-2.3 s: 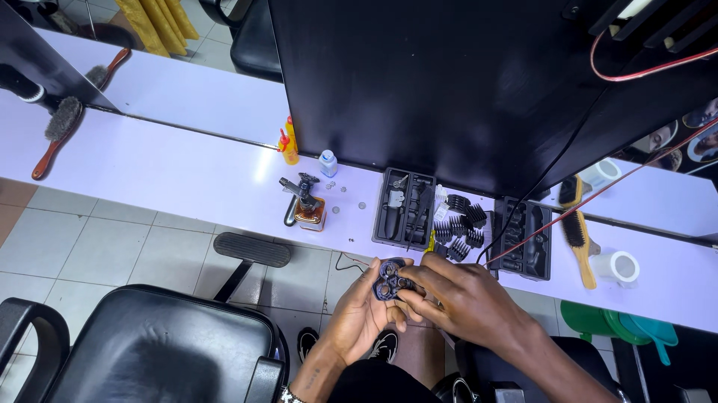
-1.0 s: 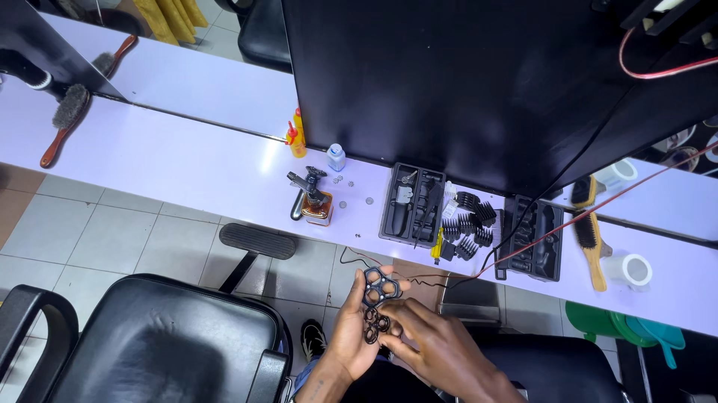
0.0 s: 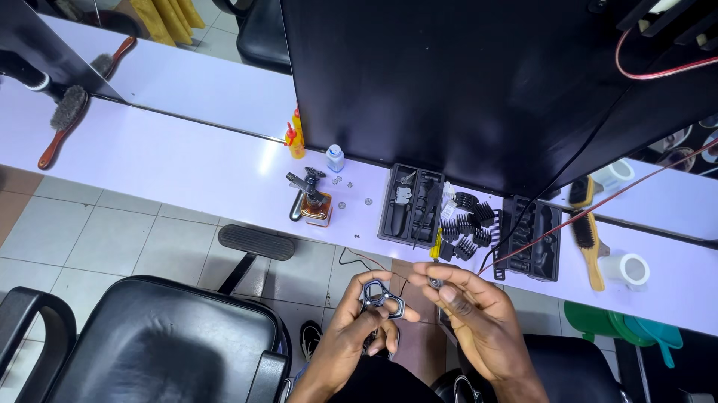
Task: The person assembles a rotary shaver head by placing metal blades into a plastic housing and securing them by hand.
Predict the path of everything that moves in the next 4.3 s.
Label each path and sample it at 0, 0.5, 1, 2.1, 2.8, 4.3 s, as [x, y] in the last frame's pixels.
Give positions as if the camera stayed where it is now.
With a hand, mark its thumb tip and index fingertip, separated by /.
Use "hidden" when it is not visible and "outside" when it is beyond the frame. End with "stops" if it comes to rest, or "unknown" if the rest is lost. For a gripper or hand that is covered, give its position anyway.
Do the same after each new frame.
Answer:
dark blue three-hole shaver head housing: [380, 299] [394, 305] [397, 299] [407, 305] [409, 306] [413, 311]
black plastic blade retainer: [369, 338] [372, 344] hidden hidden hidden [382, 347]
round metal shaver blade: [435, 283] [428, 294] [432, 292] [447, 286] stops
left hand: [380, 308]/[389, 278] [388, 311]/[396, 269] [392, 296]/[397, 280] [400, 302]/[409, 283] [404, 304]/[412, 280] [404, 304]/[420, 285]
right hand: [449, 289]/[428, 272] [434, 307]/[430, 279] [429, 305]/[433, 274] [451, 300]/[446, 271] [457, 299]/[439, 281] [462, 305]/[452, 284]

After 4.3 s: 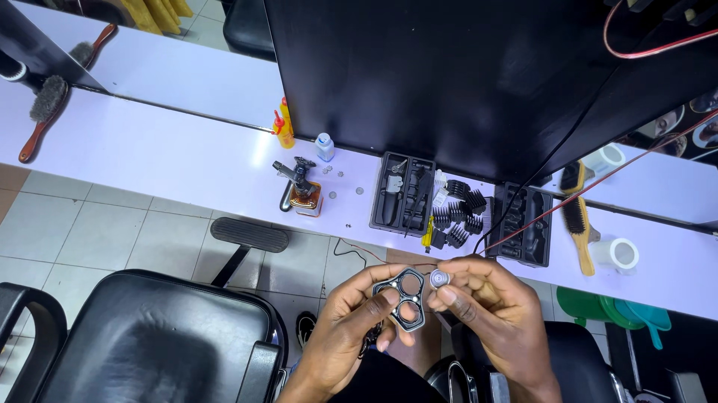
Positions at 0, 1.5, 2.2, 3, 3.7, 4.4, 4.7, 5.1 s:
dark blue three-hole shaver head housing: [402, 299] [409, 305] [409, 308] [408, 303] [411, 303] [412, 308] stops
round metal shaver blade: [439, 278] [427, 299] [431, 305] [443, 298] [425, 299] stops
left hand: [393, 292]/[409, 273] [405, 308]/[410, 281] [408, 311]/[412, 285] [405, 304]/[409, 278] [410, 307]/[412, 281] [415, 317]/[416, 289] stops
right hand: [452, 292]/[441, 271] [434, 314]/[435, 289] [428, 320]/[435, 292] [440, 312]/[448, 289] [418, 313]/[435, 289] [422, 311]/[431, 295] stops

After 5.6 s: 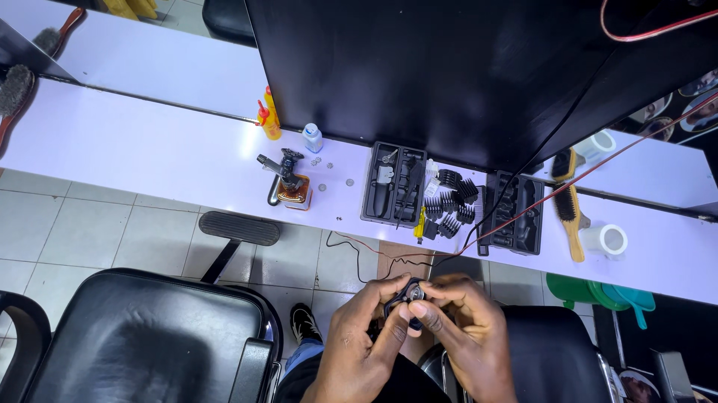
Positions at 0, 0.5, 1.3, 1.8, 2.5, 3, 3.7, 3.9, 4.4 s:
dark blue three-hole shaver head housing: [408, 302] [413, 308] [414, 312] [414, 312] [420, 317] [420, 319] [416, 322] [414, 321] [408, 312]
round metal shaver blade: [416, 293] [419, 297] [424, 302] [422, 301] [427, 305] [427, 307] [423, 308] [422, 308] [430, 300]
left hand: [413, 310]/[409, 283] [418, 317]/[417, 288] [420, 319]/[424, 290] [411, 319]/[416, 290] [416, 321]/[425, 294] [417, 323]/[426, 296] [412, 323]/[420, 296] [411, 322]/[419, 295] [403, 315]/[413, 289]
right hand: [420, 307]/[421, 292] [429, 307]/[430, 300] [431, 305]/[437, 296] [429, 304]/[433, 295] [431, 306]/[440, 276] [431, 307]/[439, 286] [440, 308]/[427, 295] [441, 307]/[431, 305] [443, 300]/[438, 308]

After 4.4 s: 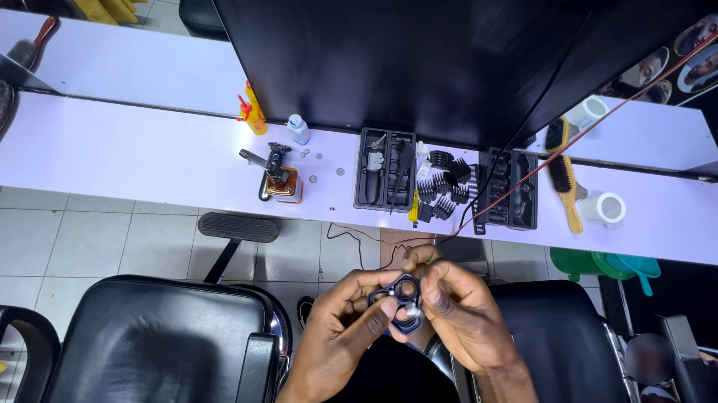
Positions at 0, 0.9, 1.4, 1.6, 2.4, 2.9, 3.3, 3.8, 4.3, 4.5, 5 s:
dark blue three-hole shaver head housing: [397, 302] [387, 295] [393, 302] [392, 304] [397, 310] [400, 305] [401, 300] [400, 297] [403, 296] [403, 294] [401, 288]
round metal shaver blade: [420, 288] [433, 274] [434, 285] [432, 287] [423, 289] [430, 292] [420, 289] [420, 292] [420, 292] [420, 289] [408, 278]
left hand: [392, 305]/[402, 278] [380, 296]/[387, 270] [385, 306]/[387, 272] [387, 309]/[380, 266] [394, 317]/[388, 270] [397, 312]/[391, 265] [399, 309]/[390, 263] [398, 304]/[391, 262] [397, 302]/[397, 264] [399, 301]/[397, 264] [404, 302]/[395, 263]
right hand: [432, 288]/[428, 295] [449, 280]/[436, 276] [447, 297]/[440, 279] [439, 298]/[432, 274] [433, 301]/[426, 275] [440, 287]/[430, 280] [432, 288]/[427, 281] [427, 292]/[419, 279] [433, 290]/[426, 280] [431, 287]/[426, 277] [413, 279]/[418, 271]

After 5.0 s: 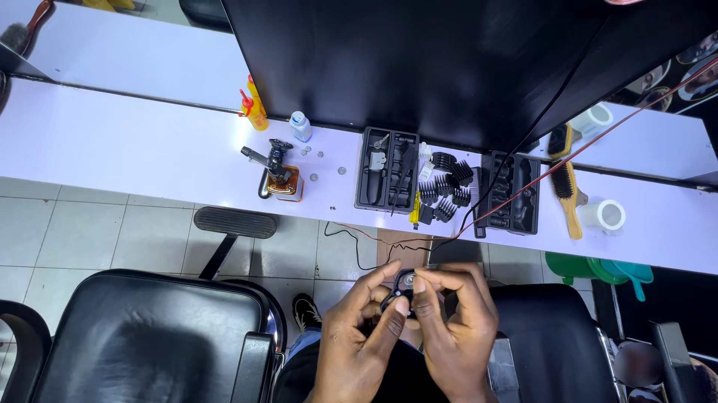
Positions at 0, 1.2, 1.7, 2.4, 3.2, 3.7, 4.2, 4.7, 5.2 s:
dark blue three-hole shaver head housing: [403, 291] [400, 292] [400, 293] [403, 293] [410, 300] [410, 301] [406, 297] [388, 295] [372, 288]
round metal shaver blade: [411, 281] [406, 284] [405, 286] [408, 287] [417, 290] [416, 290] [410, 287] [394, 283] [374, 277]
left hand: [405, 305]/[397, 265] [402, 305]/[400, 269] [403, 306]/[400, 271] [404, 307]/[401, 271] [411, 311]/[411, 278] [411, 313]/[410, 280] [406, 309]/[405, 276] [389, 306]/[383, 269] [370, 294]/[368, 265]
right hand: [416, 282]/[420, 274] [410, 288]/[419, 276] [410, 292]/[418, 279] [413, 289]/[423, 279] [418, 298]/[426, 273] [416, 295]/[414, 285] [410, 287]/[410, 279] [397, 285]/[401, 274] [388, 284]/[386, 272]

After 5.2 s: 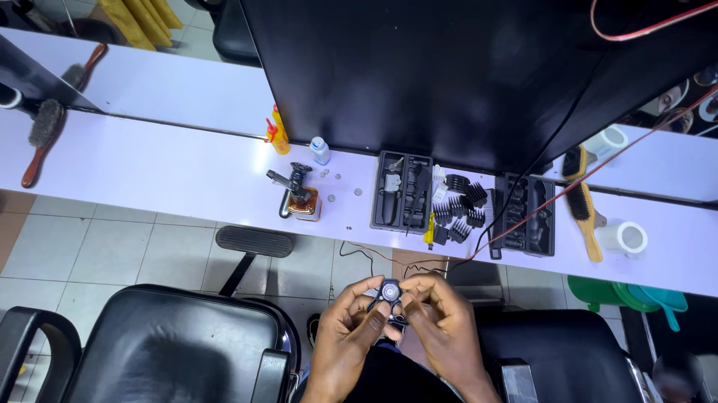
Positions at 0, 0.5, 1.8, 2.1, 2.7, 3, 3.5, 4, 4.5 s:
dark blue three-hole shaver head housing: [388, 302] [350, 251] [345, 239] [382, 241] [394, 269] [383, 275] stops
black plastic blade retainer: hidden hidden [332, 283] [362, 288] [377, 304] [369, 313] [371, 315] hidden hidden
round metal shaver blade: [390, 292] [348, 244] [338, 233] [374, 235] [382, 261] [369, 273] stops
round metal shaver blade: [358, 191] [358, 191] hidden hidden [418, 260] [411, 263] [408, 262] [398, 267] [387, 269]
left hand: [387, 308]/[384, 280] [344, 257]/[344, 241] [333, 244]/[339, 232] [374, 254]/[368, 226] [388, 264]/[386, 256] [379, 271]/[374, 268] [378, 275]/[379, 257] [382, 278]/[383, 255] [387, 283]/[387, 261]
right hand: [404, 299]/[402, 287] [389, 224]/[386, 220] [390, 217]/[383, 220] [426, 242]/[413, 241] [423, 256]/[410, 254] [419, 259]/[409, 253] [419, 258]/[411, 251] [410, 266]/[405, 253] [397, 269]/[396, 260]

